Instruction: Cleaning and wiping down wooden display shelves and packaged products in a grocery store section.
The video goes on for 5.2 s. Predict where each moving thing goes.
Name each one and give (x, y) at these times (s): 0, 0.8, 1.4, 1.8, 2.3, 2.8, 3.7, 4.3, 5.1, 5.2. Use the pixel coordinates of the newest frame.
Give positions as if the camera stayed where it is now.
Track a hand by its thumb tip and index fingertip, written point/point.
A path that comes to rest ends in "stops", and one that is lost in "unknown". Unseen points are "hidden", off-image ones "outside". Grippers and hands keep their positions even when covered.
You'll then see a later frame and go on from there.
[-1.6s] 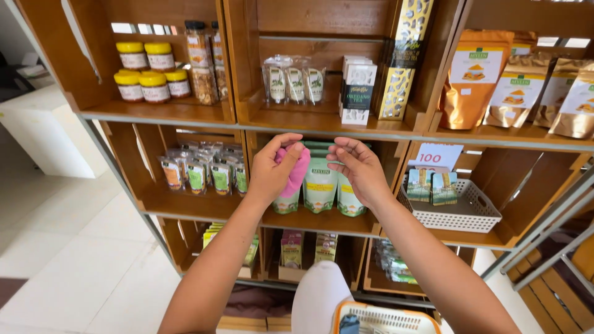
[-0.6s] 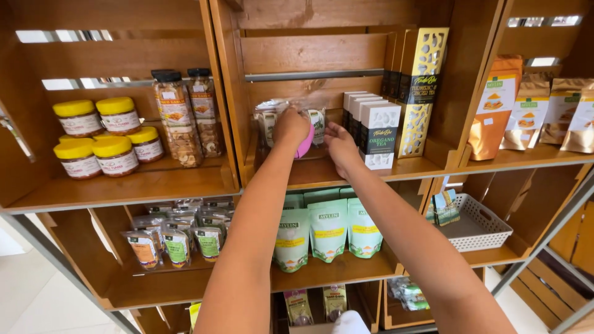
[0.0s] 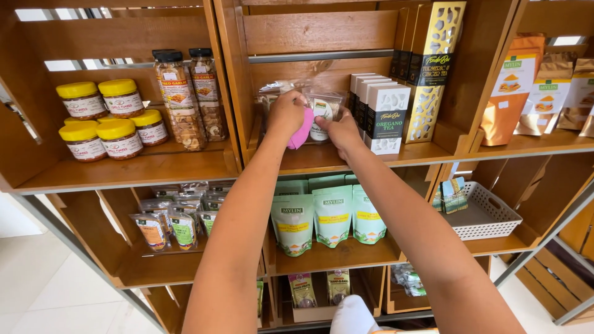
pink cloth: (302, 130) (294, 126) (328, 249) outside outside outside outside outside outside outside
clear herb salt pouch: (321, 119) (342, 124) (392, 228) outside outside outside outside outside outside outside
clear herb salt pouch: hidden (307, 109) (353, 222) outside outside outside outside outside outside outside
left hand: (301, 100)/(305, 102) (289, 94)/(290, 93) (331, 206)/(331, 206) (401, 322)/(403, 323) outside outside outside outside outside outside
right hand: (317, 115)/(337, 104) (343, 125)/(346, 112) (393, 215)/(384, 202) outside/(447, 322) outside outside outside outside outside outside

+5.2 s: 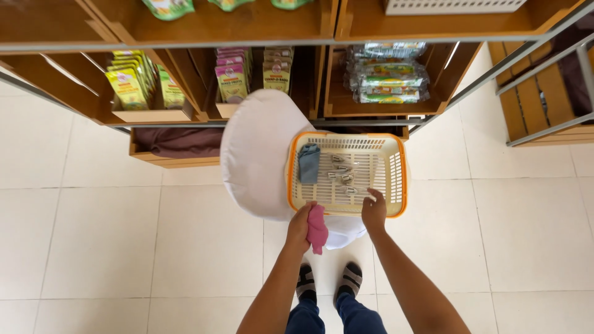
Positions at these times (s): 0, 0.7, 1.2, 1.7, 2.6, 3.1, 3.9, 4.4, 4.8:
pink cloth: (317, 228) (337, 272) (323, 277) (97, 238) hidden hidden hidden hidden hidden
left hand: (307, 204)/(316, 202) (331, 263)/(333, 237) outside/(321, 274) (25, 296)/(35, 207) unknown
right hand: (368, 198)/(369, 190) (347, 268)/(333, 239) (339, 252)/(325, 228) (159, 222)/(156, 204) outside unknown

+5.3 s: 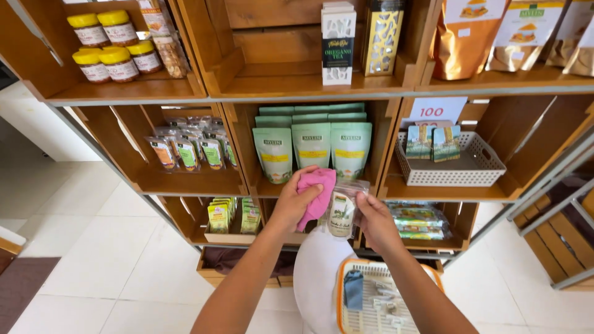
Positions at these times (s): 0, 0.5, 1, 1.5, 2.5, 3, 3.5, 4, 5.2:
pink cloth: (316, 193) (360, 293) (379, 322) (411, 324) (364, 307) (354, 303) (354, 305) (371, 308) (371, 308)
blue cloth: (353, 289) (353, 289) (353, 289) (353, 289) (353, 289) (353, 289) (364, 271) (380, 258) (375, 283)
clear herb salt pouch: (342, 211) (364, 320) (408, 321) (466, 328) (387, 297) hidden hidden hidden hidden
left hand: (320, 186)/(317, 168) (358, 311)/(355, 288) outside/(381, 318) (432, 331)/(423, 312) (368, 299)/(363, 285) (356, 293)/(353, 280) (357, 295)/(352, 281) (369, 269)/(363, 258) (376, 266)/(361, 240)
right hand: (361, 195)/(349, 194) (375, 301)/(367, 291) (429, 329)/(418, 315) (486, 330)/(475, 322) (394, 302)/(392, 299) (371, 293)/(368, 287) (369, 282)/(368, 281) (393, 259)/(393, 259) (387, 264)/(381, 247)

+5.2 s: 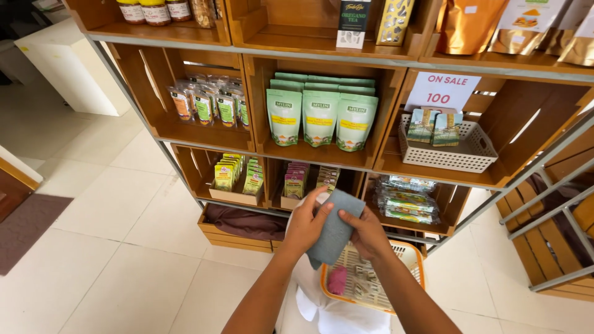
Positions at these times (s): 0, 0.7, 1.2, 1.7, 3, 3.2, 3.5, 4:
blue cloth: (333, 227) (301, 120) (284, 34) (310, 30) outside outside outside outside
left hand: (331, 205)/(326, 189) (277, 134)/(283, 111) (277, 38)/(276, 28) (294, 29)/(305, 28) outside outside outside outside
right hand: (344, 211)/(344, 201) (320, 113)/(320, 105) (347, 48)/(342, 44) (344, 41)/(338, 37) (322, 36)/(325, 26) (324, 36)/(326, 25) (324, 38)/(325, 27) (324, 40)/(324, 29)

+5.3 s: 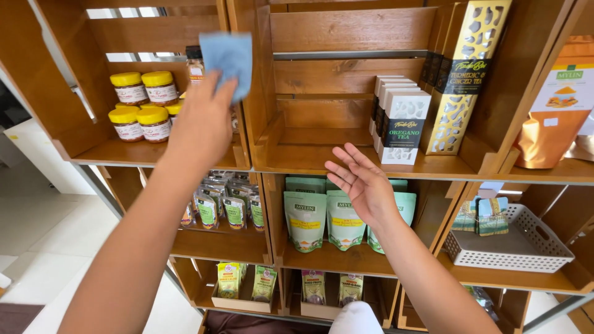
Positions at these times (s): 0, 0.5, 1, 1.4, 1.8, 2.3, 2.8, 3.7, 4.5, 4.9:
blue cloth: (226, 64) (270, 157) (446, 197) (538, 90) (441, 189) outside outside outside outside outside
left hand: (221, 110)/(232, 81) (271, 199)/(280, 173) (429, 229)/(454, 207) (514, 142)/(557, 110) (436, 233)/(458, 214) outside outside outside outside outside
right hand: (354, 164)/(347, 144) (386, 188)/(380, 169) (480, 216)/(473, 194) (494, 233)/(484, 206) (487, 290)/(474, 265) outside outside outside outside outside

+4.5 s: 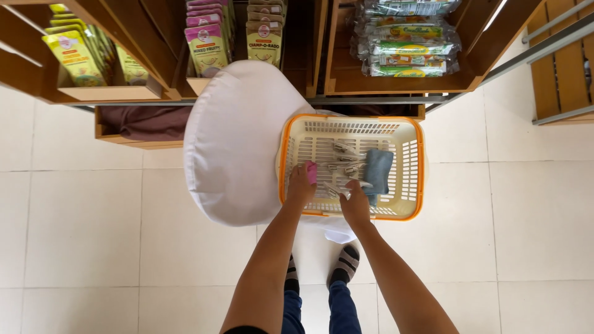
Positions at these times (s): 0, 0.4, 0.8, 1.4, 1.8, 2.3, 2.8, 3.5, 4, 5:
pink cloth: (309, 173) (314, 189) (289, 201) (241, 271) (123, 332) outside outside outside outside outside
clear herb salt pouch: (333, 192) (333, 194) (331, 196) (290, 266) (290, 270) outside outside (413, 289) (373, 292) (156, 279)
left hand: (316, 184)/(306, 159) (318, 189)/(313, 177) (289, 206)/(285, 185) (240, 296)/(235, 233) outside/(135, 275) outside outside outside outside outside
right hand: (340, 194)/(347, 184) (342, 193)/(342, 192) (356, 194)/(355, 193) (313, 269)/(312, 260) (350, 282)/(321, 264) outside outside/(329, 315) (418, 326)/(399, 289) (381, 333)/(364, 288) (184, 296)/(155, 284)

